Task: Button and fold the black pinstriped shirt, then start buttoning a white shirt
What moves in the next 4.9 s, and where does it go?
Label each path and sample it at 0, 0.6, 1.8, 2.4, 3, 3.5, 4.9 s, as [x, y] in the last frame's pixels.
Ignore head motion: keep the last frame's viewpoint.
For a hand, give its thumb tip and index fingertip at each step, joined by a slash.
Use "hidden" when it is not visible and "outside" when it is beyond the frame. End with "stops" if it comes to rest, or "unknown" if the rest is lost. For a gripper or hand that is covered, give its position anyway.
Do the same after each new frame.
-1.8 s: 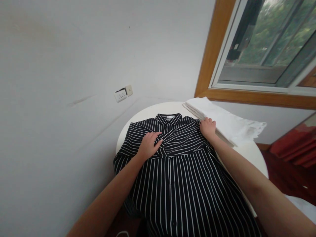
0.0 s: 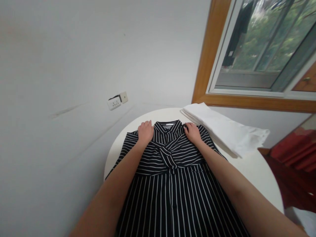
black pinstriped shirt: [173, 181] [173, 174] [179, 189] [177, 189] [171, 175] [173, 173] [173, 175]
left hand: [154, 126]/[152, 122] [158, 126]/[153, 127] [147, 176]/[146, 170] [151, 153]/[151, 142] [152, 138]/[149, 130] [172, 134]/[171, 127] [158, 172]/[163, 157]
right hand: [184, 127]/[185, 124] [177, 125]/[180, 123] [211, 171]/[201, 170] [193, 153]/[191, 141] [185, 135]/[184, 128] [180, 141]/[178, 132] [191, 174]/[181, 160]

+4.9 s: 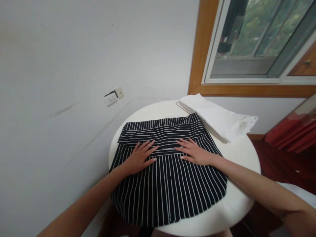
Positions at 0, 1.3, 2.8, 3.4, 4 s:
black pinstriped shirt: [168, 161] [166, 153] [163, 130] stops
left hand: [155, 160]/[158, 147] [146, 184]/[157, 178] [138, 140]/[146, 137] [145, 135]/[155, 128] [150, 117]/[151, 118]
right hand: [183, 159]/[175, 149] [208, 172]/[197, 167] [196, 136]/[187, 135] [193, 129]/[192, 130] [186, 119]/[185, 120]

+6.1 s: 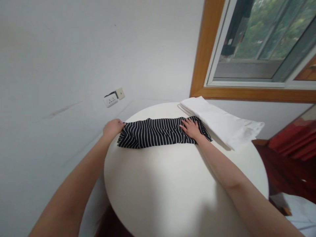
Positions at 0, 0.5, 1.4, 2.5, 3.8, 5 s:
right hand: [181, 125]/[182, 120] [181, 126]/[182, 121] [181, 126]/[182, 121] [183, 127]/[184, 122] [188, 131]/[189, 127] [196, 131]/[199, 130]

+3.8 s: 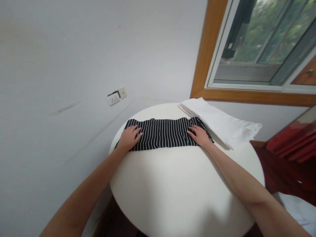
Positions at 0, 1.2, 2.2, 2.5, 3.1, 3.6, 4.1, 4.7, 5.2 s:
black pinstriped shirt: [164, 134] [163, 136] [165, 138] [165, 140] [165, 140] [166, 140] [167, 138] [166, 136] [168, 140]
left hand: [141, 133]/[140, 128] [130, 131]/[126, 132] [125, 143]/[121, 140] [122, 145]/[118, 140] [161, 138]/[161, 131] [142, 138]/[141, 130] [160, 131]/[158, 125] [163, 142]/[164, 134] [163, 157]/[162, 142]
right hand: [189, 131]/[189, 127] [196, 130]/[199, 130] [205, 143]/[208, 134] [208, 145]/[210, 136] [165, 139]/[166, 132] [193, 140]/[196, 132] [176, 129]/[178, 124] [168, 143]/[169, 135] [179, 157]/[176, 145]

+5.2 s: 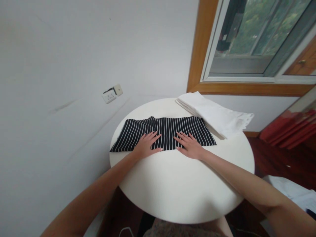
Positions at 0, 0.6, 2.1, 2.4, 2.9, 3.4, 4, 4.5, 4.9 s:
black pinstriped shirt: [165, 133] [164, 132] [230, 123] [221, 97] [217, 107] [218, 108] [212, 113] stops
left hand: [161, 149]/[161, 135] [129, 129]/[120, 134] [183, 96]/[185, 96] [187, 79]/[181, 73] [200, 108]/[205, 103] [197, 105]/[204, 102] [207, 119]/[209, 113] [206, 120]/[208, 113] [203, 116]/[203, 108]
right hand: [176, 148]/[174, 137] [203, 128]/[209, 131] [297, 92]/[289, 93] [253, 99]/[254, 99] [237, 113]/[242, 112] [240, 115]/[258, 109] [205, 101]/[198, 101] [203, 90]/[203, 90] [215, 115]/[212, 108]

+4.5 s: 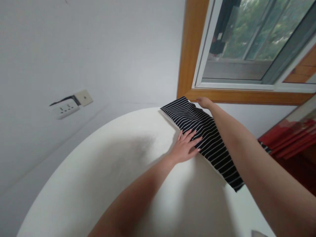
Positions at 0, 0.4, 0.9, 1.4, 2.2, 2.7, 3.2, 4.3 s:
left hand: [200, 151]/[202, 139] [195, 143]/[195, 131] [181, 153]/[183, 139] [131, 187]/[133, 170] [132, 187]/[133, 170] unknown
right hand: [196, 101]/[195, 102] [211, 142]/[207, 130] [244, 171]/[236, 153] [174, 190]/[175, 168] unknown

